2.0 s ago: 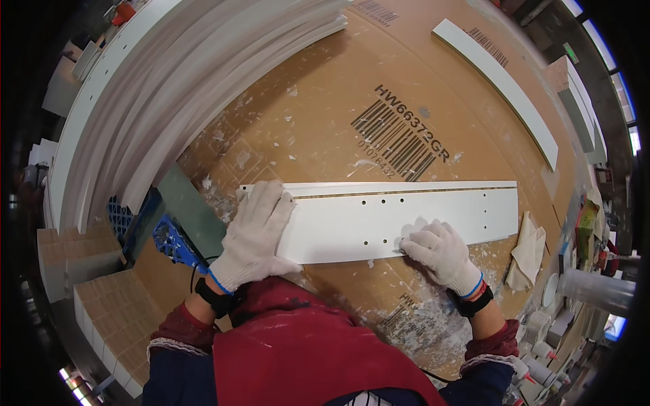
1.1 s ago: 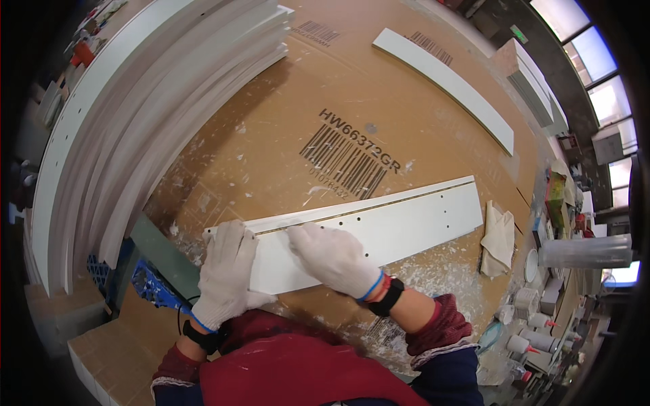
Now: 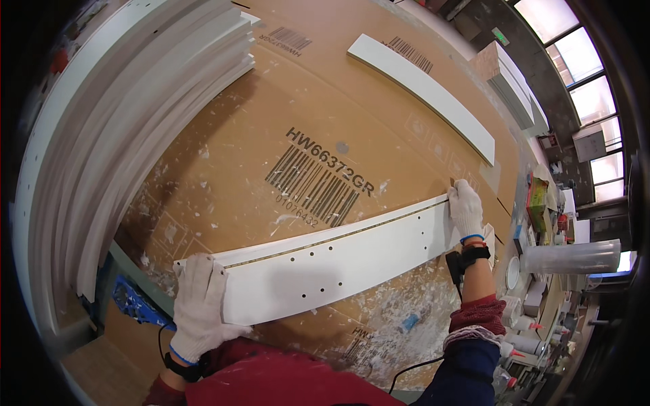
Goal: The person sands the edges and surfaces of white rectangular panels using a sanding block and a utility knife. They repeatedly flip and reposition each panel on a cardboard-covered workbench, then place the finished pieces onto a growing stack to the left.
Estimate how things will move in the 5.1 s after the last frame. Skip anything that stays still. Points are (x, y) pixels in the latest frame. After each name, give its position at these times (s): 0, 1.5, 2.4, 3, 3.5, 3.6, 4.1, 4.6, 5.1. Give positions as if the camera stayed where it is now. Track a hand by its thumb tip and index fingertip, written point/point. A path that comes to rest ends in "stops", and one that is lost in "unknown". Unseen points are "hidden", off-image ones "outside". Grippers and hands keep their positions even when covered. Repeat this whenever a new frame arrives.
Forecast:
white rectangular panel: (335, 260) (295, 284) (285, 284) (285, 284) (299, 279) (301, 278) (302, 282) (306, 277) (306, 277)
utility knife blade: (452, 183) (218, 234) (328, 223) (237, 254) (263, 284) (215, 307) (249, 285) (291, 257) (263, 312)
small crumpled whitish rag: hidden (206, 301) hidden hidden (206, 274) (204, 272) (189, 272) (174, 282) (167, 290)
left hand: (243, 332)/(222, 272) (229, 332)/(232, 319) (218, 324)/(218, 314) (206, 326)/(204, 316) (206, 290)/(207, 279) (202, 285)/(204, 276) (185, 286)/(189, 276) (170, 296)/(168, 283) (173, 313)/(170, 297)
right hand: (452, 188)/(458, 188) (222, 254)/(227, 245) (330, 227)/(338, 221) (240, 268)/(244, 259) (268, 298)/(271, 292) (223, 322)/(217, 313) (221, 335)/(216, 333) (291, 265)/(293, 262) (271, 328)/(266, 311)

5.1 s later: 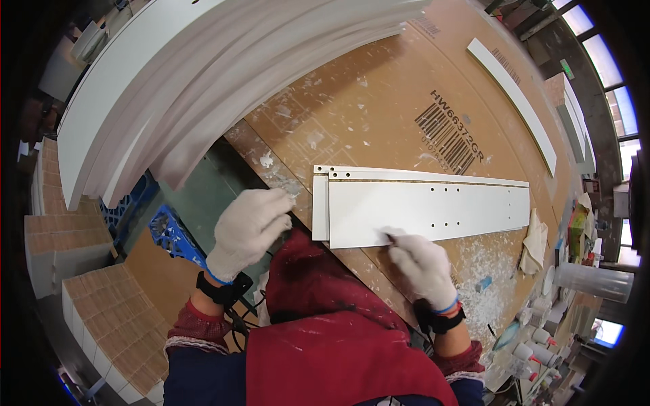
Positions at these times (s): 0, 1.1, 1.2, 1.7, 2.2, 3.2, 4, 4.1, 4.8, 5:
white rectangular panel: (435, 209) (453, 206) (460, 203) (451, 203) (429, 200) (440, 195) (445, 203) (441, 203) (424, 212) (424, 216)
utility knife blade: (388, 238) (436, 246) (437, 245) (437, 238) (435, 195) (526, 183) (462, 218) (458, 220) (338, 267) (471, 190)
small crumpled whitish rag: (288, 197) hidden hidden hidden hidden hidden (308, 267) (307, 270) (304, 274) (323, 284)
left hand: (286, 225)/(290, 205) (337, 235)/(358, 212) (340, 234)/(359, 211) (303, 241)/(317, 223) (279, 249)/(280, 248) (286, 248)/(283, 248) (321, 266)/(303, 273) (318, 267)/(304, 273) (309, 266)/(320, 267) (326, 279)/(326, 281)
right hand: (393, 254)/(391, 237) (439, 257)/(436, 253) (439, 257)/(435, 253) (434, 253)/(438, 239) (439, 209)/(436, 201) (526, 189)/(527, 191) (369, 239)/(359, 224) (393, 227)/(388, 211) (354, 278)/(350, 260) (464, 202)/(463, 197)

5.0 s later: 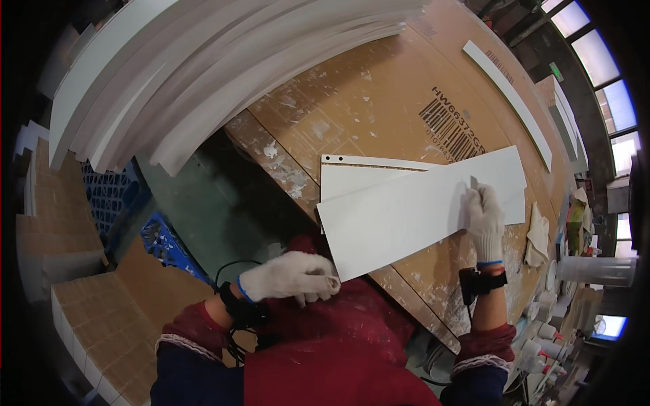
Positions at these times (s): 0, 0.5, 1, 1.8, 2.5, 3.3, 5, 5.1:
white rectangular panel: (432, 207) (433, 201) (428, 204) (436, 202) (442, 194) (442, 197) (430, 197) (433, 197)
utility knife blade: (473, 183) (438, 200) (388, 222) (431, 218) (482, 199) (515, 186) (563, 198) (563, 198)
cream wiping cloth: (537, 236) (537, 236) (537, 236) (537, 236) (537, 236) (537, 236) (519, 180) (473, 198)
small crumpled whitish rag: (329, 285) (298, 271) (267, 255) (294, 272) (316, 286) (297, 282) (279, 277) (282, 275)
left hand: (333, 278)/(331, 283) (338, 288)/(337, 288) (267, 230)/(274, 233) (338, 251)/(359, 265) (328, 258)/(322, 262) (303, 250)/(299, 255) (290, 240)/(289, 251) (288, 240)/(287, 256)
right hand: (468, 195)/(466, 190) (311, 250)/(309, 240) (395, 242)/(394, 235) (426, 230)/(426, 225) (364, 257)/(359, 241) (508, 200)/(508, 200) (509, 209)/(512, 190) (459, 215)/(452, 195)

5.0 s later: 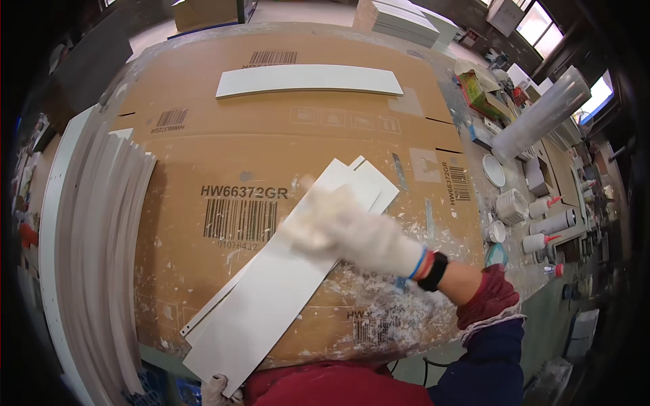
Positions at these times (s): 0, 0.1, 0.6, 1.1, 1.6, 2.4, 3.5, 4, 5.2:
white rectangular panel: (282, 272) (285, 269) (283, 272) (280, 273) (293, 267) (299, 271) (272, 300) (282, 283) (281, 293)
utility knife blade: (399, 171) (399, 171) (399, 171) (399, 171) (397, 163) (395, 158) hidden hidden (302, 188)
cream wiping cloth: (313, 221) (293, 269) (335, 221) (343, 155) (389, 117) (429, 157) stops
small crumpled whitish rag: (235, 398) (236, 396) (233, 399) (235, 396) (237, 398) (241, 400) (242, 387) hidden hidden
left hand: (221, 375)/(230, 378) (220, 376)/(232, 382) (220, 377)/(230, 382) (220, 376)/(231, 382) (224, 378)/(230, 378) (224, 381)/(231, 375) (226, 364)/(240, 370) (224, 376)/(228, 371) (229, 376)/(235, 374)
right hand: (351, 231)/(338, 209) (305, 280)/(290, 263) (341, 251)/(336, 246) (348, 174)/(340, 155) (398, 136)/(399, 113) (401, 167)/(407, 170) (329, 191)/(327, 182) (281, 240)/(279, 236) (325, 184)/(328, 181)

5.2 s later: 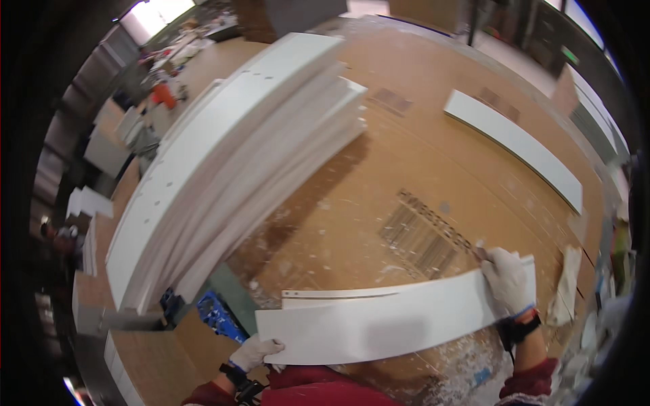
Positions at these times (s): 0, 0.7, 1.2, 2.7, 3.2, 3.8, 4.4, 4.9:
white rectangular panel: (396, 323) (376, 318) (374, 321) (419, 311) (395, 313) (413, 304) stops
utility knife blade: (480, 253) (515, 240) (523, 249) hidden (531, 314) stops
small crumpled whitish rag: hidden (287, 360) (285, 364) (270, 361) (270, 363) hidden hidden hidden
left hand: (280, 345)/(285, 346) (294, 336)/(299, 348) (292, 342)/(299, 350) (275, 334)/(279, 335) (277, 336)/(280, 339) (272, 332)/(279, 331) (271, 325)/(277, 322) (271, 327)/(277, 329)
right hand: (493, 259)/(496, 257) (517, 244)/(519, 233) (525, 255)/(530, 244) (541, 301)/(544, 300) (482, 297)/(495, 270) (521, 371)/(530, 362) unknown

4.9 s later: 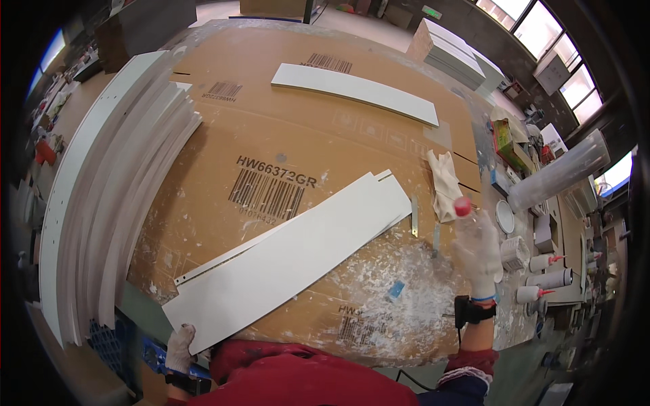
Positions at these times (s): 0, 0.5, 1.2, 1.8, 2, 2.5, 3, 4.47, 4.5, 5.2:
white rectangular panel: (300, 256) (295, 259) (296, 251) (293, 252) (299, 255) (302, 259) (289, 269) (257, 282) (255, 284) (244, 290)
cream wiping cloth: (444, 186) (444, 186) (444, 186) (444, 186) (444, 186) (446, 181) (344, 179) (284, 221) (263, 226) (357, 205)
clear bottle with red cap: (471, 233) (426, 207) (502, 241) (528, 316) (534, 321) (534, 321) (534, 321) hidden hidden hidden
left hand: (188, 326)/(195, 328) (191, 329)/(194, 327) (183, 325)/(190, 325) (181, 325)/(192, 323) (189, 326)/(201, 325) (192, 324)/(202, 331) (184, 332)/(188, 328) (172, 324)/(222, 326) (172, 325)/(224, 327) (198, 329)/(190, 313)
right hand: (457, 242)/(478, 213) (420, 212)/(424, 189) (478, 246)/(506, 226) (518, 307)/(528, 321) (518, 300)/(536, 305) (439, 182)/(444, 180) (332, 215)/(334, 210) (267, 248)/(273, 238) (263, 250)/(270, 239) (349, 211)/(357, 197)

